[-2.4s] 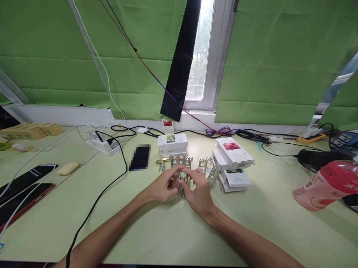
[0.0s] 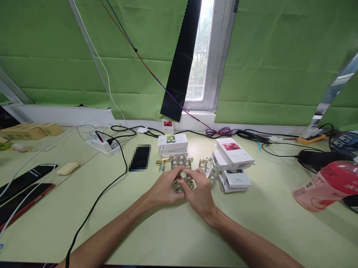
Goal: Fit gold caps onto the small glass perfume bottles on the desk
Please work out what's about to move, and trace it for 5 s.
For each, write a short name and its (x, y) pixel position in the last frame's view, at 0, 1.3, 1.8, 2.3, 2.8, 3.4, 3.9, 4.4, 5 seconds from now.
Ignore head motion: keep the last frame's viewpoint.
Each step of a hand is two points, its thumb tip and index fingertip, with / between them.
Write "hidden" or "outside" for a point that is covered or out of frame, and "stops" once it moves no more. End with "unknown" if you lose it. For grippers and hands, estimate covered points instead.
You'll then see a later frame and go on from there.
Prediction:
left hand: (183, 189)/(189, 174) (181, 189)/(185, 179) (184, 190)/(186, 180) (184, 196)/(191, 170) (185, 196)/(191, 172) (185, 195)/(191, 173) (183, 198)/(191, 176) (176, 196)/(190, 174) (180, 193)/(188, 173)

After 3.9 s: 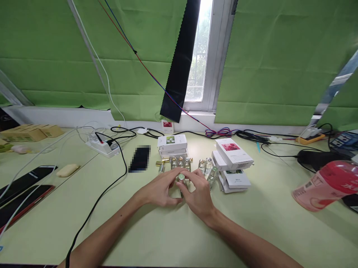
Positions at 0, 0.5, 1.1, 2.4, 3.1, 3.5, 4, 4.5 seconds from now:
left hand: (183, 199)/(191, 176) (176, 197)/(190, 175) (180, 194)/(188, 173) (183, 192)/(188, 179) (172, 198)/(187, 177) stops

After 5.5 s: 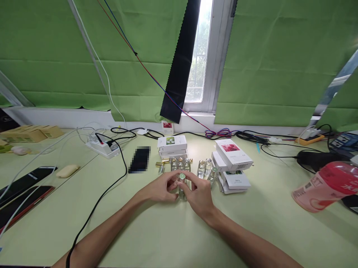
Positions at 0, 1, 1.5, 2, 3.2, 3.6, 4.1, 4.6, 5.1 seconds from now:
left hand: (174, 198)/(185, 184) (180, 191)/(174, 184) (179, 191)/(176, 185) (179, 191)/(181, 185) (182, 199)/(188, 178) (186, 198)/(186, 181) (186, 195)/(181, 184) stops

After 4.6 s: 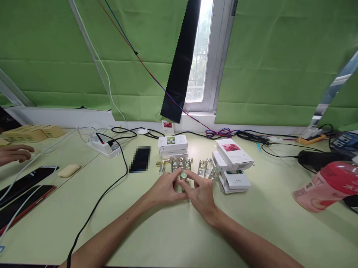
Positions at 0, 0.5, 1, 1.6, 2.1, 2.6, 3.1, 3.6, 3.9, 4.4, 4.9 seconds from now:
left hand: (187, 195)/(181, 183) (186, 194)/(183, 183) (187, 195)/(186, 183) (184, 193)/(185, 184) (185, 192)/(182, 186) (186, 193)/(186, 185) (185, 193)/(187, 182) (183, 192)/(184, 185) (183, 193)/(187, 184) (187, 194)/(189, 177) (187, 195)/(179, 188)
right hand: (183, 180)/(181, 178) (183, 179)/(182, 174) (184, 179)/(185, 172) (185, 179)/(186, 171) (185, 178)/(188, 169) (185, 178)/(188, 170) (185, 178)/(188, 173) (188, 180)/(190, 173) (188, 182)/(185, 179) (202, 169)/(202, 166) (202, 170)/(201, 165)

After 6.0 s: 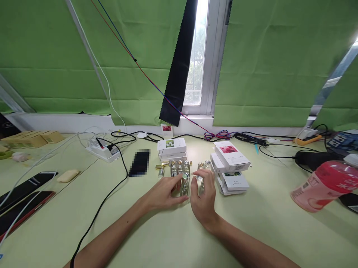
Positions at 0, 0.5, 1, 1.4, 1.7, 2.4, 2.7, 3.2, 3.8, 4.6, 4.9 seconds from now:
small glass perfume bottle with gold cap: (201, 185) (199, 187) (195, 189) (194, 189) (193, 188) (194, 188) (194, 189) (194, 188) (193, 187) stops
left hand: (187, 198)/(181, 190) (188, 199)/(181, 190) (189, 199)/(184, 188) (189, 200)/(185, 187) (190, 200)/(187, 184) (191, 198)/(180, 193) (192, 199)/(180, 194) (194, 200)/(181, 192) (195, 200)/(185, 191) (193, 199)/(180, 192) (192, 198)/(181, 190)
right hand: (198, 179)/(193, 177) (199, 180)/(192, 178) (196, 181)/(190, 180) (198, 179)/(192, 178) (199, 176)/(195, 173) (199, 173)/(198, 173) (199, 173)/(197, 173) (198, 173)/(196, 173) (202, 172)/(196, 173) (197, 173)/(194, 174) (197, 173)/(193, 176)

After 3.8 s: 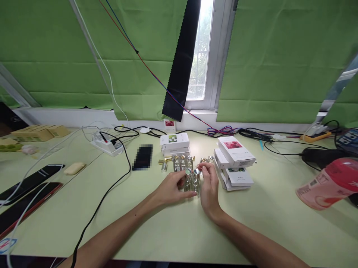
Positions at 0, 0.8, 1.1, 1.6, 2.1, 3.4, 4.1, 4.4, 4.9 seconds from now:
small glass perfume bottle with gold cap: (196, 182) (194, 181) (193, 181) (193, 182) (194, 182) (190, 177) (187, 176) (183, 175) (181, 175)
left hand: (197, 194)/(187, 185) (195, 193)/(182, 186) (194, 192)/(183, 184) (189, 192)/(191, 171) (181, 193)/(191, 170) (190, 195)/(188, 176) (190, 196)/(184, 179) (186, 192)/(180, 179) (187, 189)/(183, 175)
right hand: (205, 167)/(199, 168) (200, 168)/(196, 169) (200, 168)/(195, 170) (200, 167)/(195, 170) (200, 167)/(195, 171) (197, 167)/(193, 171) (195, 168)/(190, 172) (196, 168)/(190, 172) (193, 170)/(190, 171)

